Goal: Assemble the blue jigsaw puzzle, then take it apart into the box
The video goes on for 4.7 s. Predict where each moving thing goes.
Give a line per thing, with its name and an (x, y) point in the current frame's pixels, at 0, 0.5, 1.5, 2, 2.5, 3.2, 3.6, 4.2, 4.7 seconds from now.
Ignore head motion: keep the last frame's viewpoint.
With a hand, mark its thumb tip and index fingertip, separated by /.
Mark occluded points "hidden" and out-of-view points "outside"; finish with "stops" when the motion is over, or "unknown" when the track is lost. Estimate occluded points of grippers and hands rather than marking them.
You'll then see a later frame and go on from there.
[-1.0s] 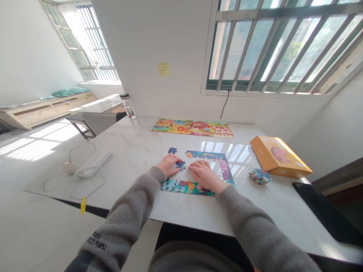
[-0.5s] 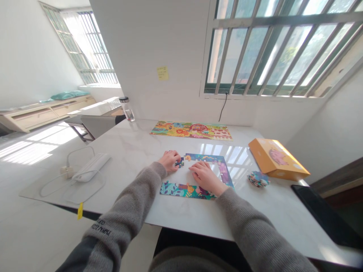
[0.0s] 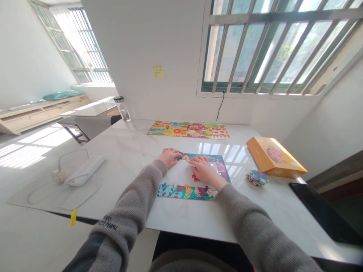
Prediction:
dark purple edge puzzle piece: hidden hidden hidden hidden hidden (197, 170) (199, 168) (186, 168) (184, 168)
left hand: (176, 159)/(181, 157) (176, 159)/(182, 158) (170, 158)/(172, 154) (172, 158)/(175, 157) (171, 158)/(176, 157) (169, 159)/(173, 157) (175, 161)/(178, 158) (185, 167)/(185, 165) (183, 167)/(183, 166)
right hand: (192, 167)/(188, 165) (191, 167)/(188, 162) (191, 167)/(188, 162) (190, 167)/(188, 162) (191, 167)/(188, 162) (204, 167)/(201, 163) (202, 174)/(202, 168) (198, 169)/(195, 165) (197, 181)/(197, 172)

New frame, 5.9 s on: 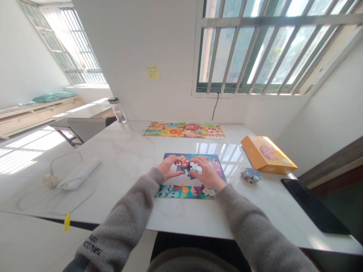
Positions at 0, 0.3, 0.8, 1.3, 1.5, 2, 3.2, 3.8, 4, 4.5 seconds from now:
dark purple edge puzzle piece: (180, 168) (181, 169) (180, 169) (161, 168) (162, 166) (165, 164) (166, 163) stops
red and navy edge puzzle piece: (190, 171) (190, 171) (189, 170) (170, 177) (164, 179) (171, 174) (175, 173) (175, 173) (172, 172) (165, 169)
left hand: (183, 173)/(182, 163) (181, 174)/(182, 163) (176, 173)/(177, 168) (158, 171)/(158, 170) (159, 170)/(159, 169) (161, 168)/(162, 169) (164, 166)/(170, 161) (164, 165)/(168, 160) (161, 166)/(164, 163) (162, 175)/(163, 168)
right hand: (191, 171)/(189, 164) (192, 173)/(188, 166) (192, 174)/(188, 169) (174, 184)/(168, 179) (168, 185)/(165, 180) (176, 178)/(171, 174) (179, 177)/(175, 174) (180, 178)/(175, 172) (178, 176)/(173, 171) (169, 175)/(166, 170)

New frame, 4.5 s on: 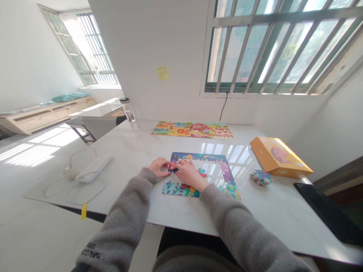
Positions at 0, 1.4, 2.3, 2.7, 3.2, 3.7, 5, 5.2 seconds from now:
red and teal edge puzzle piece: hidden hidden (200, 175) (200, 175) (195, 169) (188, 172) (173, 179) (173, 178)
left hand: (169, 173)/(171, 167) (171, 172)/(173, 166) (172, 170)/(173, 164) (176, 169)/(177, 165) (182, 171)/(184, 169) (184, 168)/(184, 164) (168, 181)/(169, 179) (169, 181)/(169, 179)
right hand: (177, 173)/(174, 169) (181, 169)/(173, 167) (203, 179)/(201, 173) (204, 179)/(201, 172) (199, 171)/(192, 162) (191, 171)/(191, 171) (181, 187)/(175, 184) (178, 191)/(173, 185)

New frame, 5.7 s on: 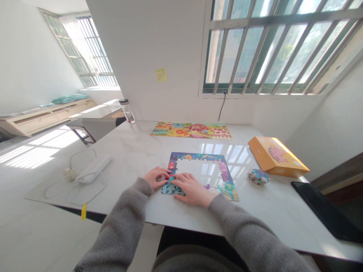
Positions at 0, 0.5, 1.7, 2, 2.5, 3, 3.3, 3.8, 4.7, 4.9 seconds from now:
red and teal edge puzzle piece: (171, 178) (171, 177) (178, 165) stops
blue jigsaw puzzle border: (198, 175) (198, 175) (198, 175) (199, 174) (201, 173) (203, 168) stops
left hand: (166, 181)/(168, 179) (167, 180)/(172, 177) (170, 175)/(172, 165) (171, 181)/(172, 168) (169, 190)/(172, 176) (174, 183)/(177, 172) (175, 182)/(177, 171) (175, 180)/(177, 169) (179, 173)/(183, 168) (182, 171)/(186, 167)
right hand: (175, 197)/(171, 183) (176, 195)/(172, 183) (219, 178)/(214, 168) (229, 192)/(223, 182) (236, 197)/(231, 190) (239, 190)/(233, 185) (239, 190)/(232, 183) (238, 186)/(232, 181) (256, 181)/(250, 170) (257, 178)/(251, 167)

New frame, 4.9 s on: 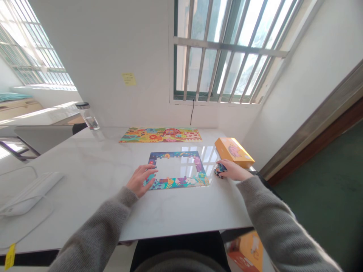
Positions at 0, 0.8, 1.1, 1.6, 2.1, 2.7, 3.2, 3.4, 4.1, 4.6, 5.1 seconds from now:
stack of puzzle pieces with light blue top: (221, 168) (175, 203) stops
bunch of puzzle pieces with navy and orange top: hidden (219, 172) (219, 172) (218, 171) (210, 170) (190, 195) stops
bunch of blue and red puzzle pieces: hidden hidden hidden hidden hidden (208, 178) (207, 178) (208, 178) (203, 173) (161, 193) (157, 201)
left hand: (153, 178)/(157, 172) (161, 174)/(165, 170) (161, 174)/(165, 171) (162, 175)/(166, 172) (166, 178)/(170, 177) (181, 191)/(184, 189) (204, 178)/(210, 174) (205, 179)/(213, 176) (201, 174)/(207, 172) (165, 192)/(169, 188) (164, 198)/(167, 190)
right hand: (221, 174)/(216, 165) (177, 211)/(167, 200) (178, 215)/(166, 196) (217, 177)/(214, 165) (210, 176)/(204, 169) (193, 199)/(184, 187) (221, 175)/(214, 171) (221, 176)/(215, 169) (220, 175)/(215, 168) (219, 176)/(217, 168) (220, 178)/(221, 174)

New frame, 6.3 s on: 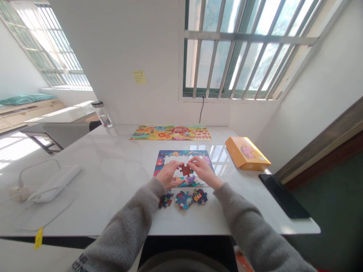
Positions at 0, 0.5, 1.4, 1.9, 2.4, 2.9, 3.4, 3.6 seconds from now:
reddish-brown puzzle piece: (186, 170) (183, 170) (187, 169) (187, 168) (185, 166) (181, 168) (177, 168) (177, 167)
left hand: (185, 178)/(185, 164) (180, 175)/(182, 166) (185, 176)/(186, 166) (181, 169)/(183, 165) (183, 173)/(183, 163) (180, 177)/(179, 166) (175, 172)/(174, 167) (175, 173)/(172, 169)
right hand: (187, 163)/(190, 165) (188, 173)/(185, 165) (190, 165)/(192, 168) (188, 168)/(186, 162) (188, 171)/(187, 161) (187, 175)/(182, 166) (183, 166)/(178, 165) (181, 164)/(178, 162)

